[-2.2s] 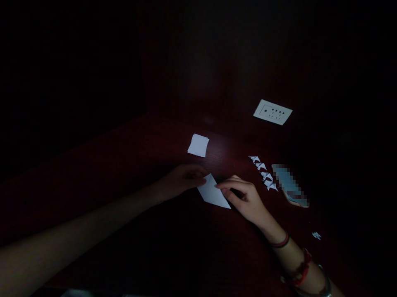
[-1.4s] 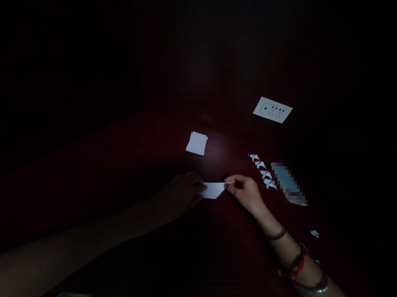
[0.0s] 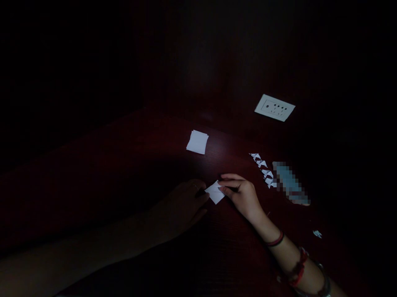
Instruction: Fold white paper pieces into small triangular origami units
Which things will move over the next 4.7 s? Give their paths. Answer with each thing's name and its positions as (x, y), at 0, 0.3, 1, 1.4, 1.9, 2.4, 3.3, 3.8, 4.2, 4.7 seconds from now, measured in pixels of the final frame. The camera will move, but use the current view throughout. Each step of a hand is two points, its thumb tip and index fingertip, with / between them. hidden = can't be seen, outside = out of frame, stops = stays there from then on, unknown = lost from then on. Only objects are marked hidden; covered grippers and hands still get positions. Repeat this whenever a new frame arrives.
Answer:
right hand: (223, 187)/(217, 183) (221, 191)/(211, 188) (218, 193)/(208, 189) (217, 194)/(208, 191) (226, 196)/(215, 192) (232, 201)/(220, 197) (223, 198)/(216, 191) (220, 200)/(214, 185) (218, 199)/(216, 183) (222, 199)/(215, 183)

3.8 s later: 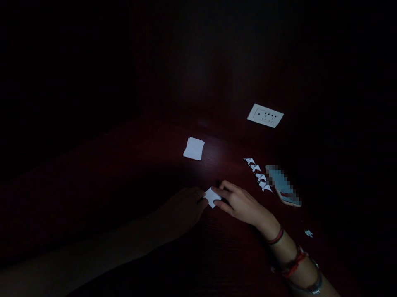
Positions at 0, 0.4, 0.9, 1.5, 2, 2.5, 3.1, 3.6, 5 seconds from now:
folded white paper: (212, 197) (212, 196) (213, 198) (213, 200) (212, 199) (213, 198) (214, 198) (215, 199) (220, 198)
left hand: (203, 208)/(208, 205) (203, 207)/(209, 205) (204, 211)/(210, 204) (206, 210)/(215, 198) (207, 208)/(214, 198) (206, 203)/(214, 196) (208, 200)/(215, 190) (208, 198)/(213, 189) (217, 193)/(222, 193)
right hand: (217, 203)/(212, 190) (216, 202)/(213, 188) (219, 203)/(212, 188) (222, 200)/(213, 193) (230, 204)/(220, 202) (220, 198)/(215, 192) (220, 196)/(218, 190) (222, 197)/(220, 194) (224, 195)/(221, 196)

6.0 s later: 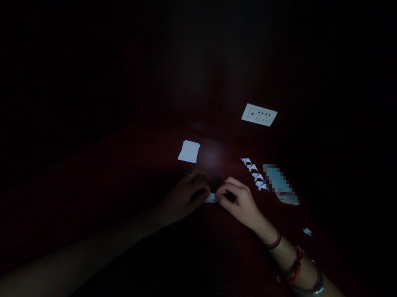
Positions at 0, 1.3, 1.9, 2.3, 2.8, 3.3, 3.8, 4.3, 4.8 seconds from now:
folded white paper: (212, 198) (214, 195) (212, 195) (212, 198) (206, 186) (209, 202) stops
left hand: (207, 193)/(211, 195) (205, 194)/(207, 197) (204, 192)/(204, 195) (206, 198)/(206, 195) (199, 183)/(199, 187) (205, 194)/(207, 193) (203, 201)/(205, 191) (201, 199)/(206, 191) (201, 200)/(211, 197)
right hand: (220, 195)/(217, 199) (224, 189)/(222, 193) (219, 192)/(217, 185) (219, 196)/(217, 194) (222, 191)/(221, 195) (218, 196)/(215, 196) (216, 200)/(214, 195) (213, 205)/(210, 192) (215, 205)/(210, 207)

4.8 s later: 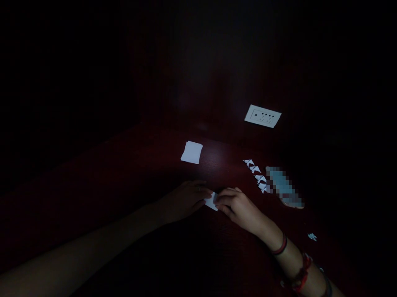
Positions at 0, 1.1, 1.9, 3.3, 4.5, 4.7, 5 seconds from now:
right hand: (219, 207)/(214, 209) (223, 209)/(208, 208) (235, 202)/(219, 203) (227, 204)/(221, 208) (223, 199)/(213, 194) (224, 199)/(217, 200) (220, 206)/(215, 195)

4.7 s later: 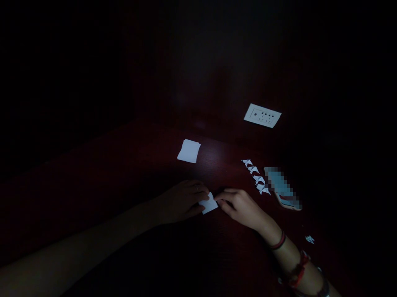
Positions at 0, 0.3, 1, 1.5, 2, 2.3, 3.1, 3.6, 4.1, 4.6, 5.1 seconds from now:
left hand: (203, 209)/(212, 200) (204, 211)/(211, 192) (204, 209)/(206, 195) (205, 207)/(210, 198) (203, 205)/(207, 197) (203, 204)/(205, 201) (202, 200)/(208, 189) (203, 201)/(207, 194) (207, 201)/(213, 196) (210, 206)/(209, 200) (207, 211)/(208, 197)
right hand: (221, 202)/(214, 203) (217, 209)/(212, 198) (218, 205)/(213, 198) (216, 210)/(211, 194) (218, 206)/(213, 190) (219, 205)/(212, 193) (223, 191)/(219, 194) (220, 194)/(220, 185) (220, 195)/(219, 185) (222, 194)/(220, 187) (222, 207)/(214, 195)

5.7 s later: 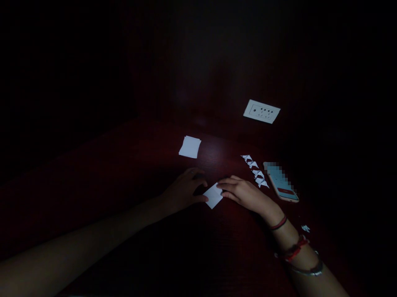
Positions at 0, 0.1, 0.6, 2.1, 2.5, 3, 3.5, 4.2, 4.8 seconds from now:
folded white paper: (213, 196) (213, 196) (214, 196) (215, 191) (214, 188) (210, 186) (214, 181) (209, 185) (211, 189)
left hand: (206, 199)/(207, 187) (206, 199)/(207, 187) (206, 198)/(207, 187) (206, 192)/(213, 183) (205, 193)/(213, 183) (204, 191)/(206, 180) (205, 187)/(209, 174) (203, 174)/(206, 173) (206, 179)/(210, 175)
right hand: (224, 197)/(215, 189) (223, 199)/(215, 189) (225, 199)/(217, 191) (225, 179)/(220, 174) (226, 180)/(226, 178) (220, 183)/(224, 170) (223, 180)/(227, 167) (222, 190)/(210, 185) (221, 187)/(214, 188)

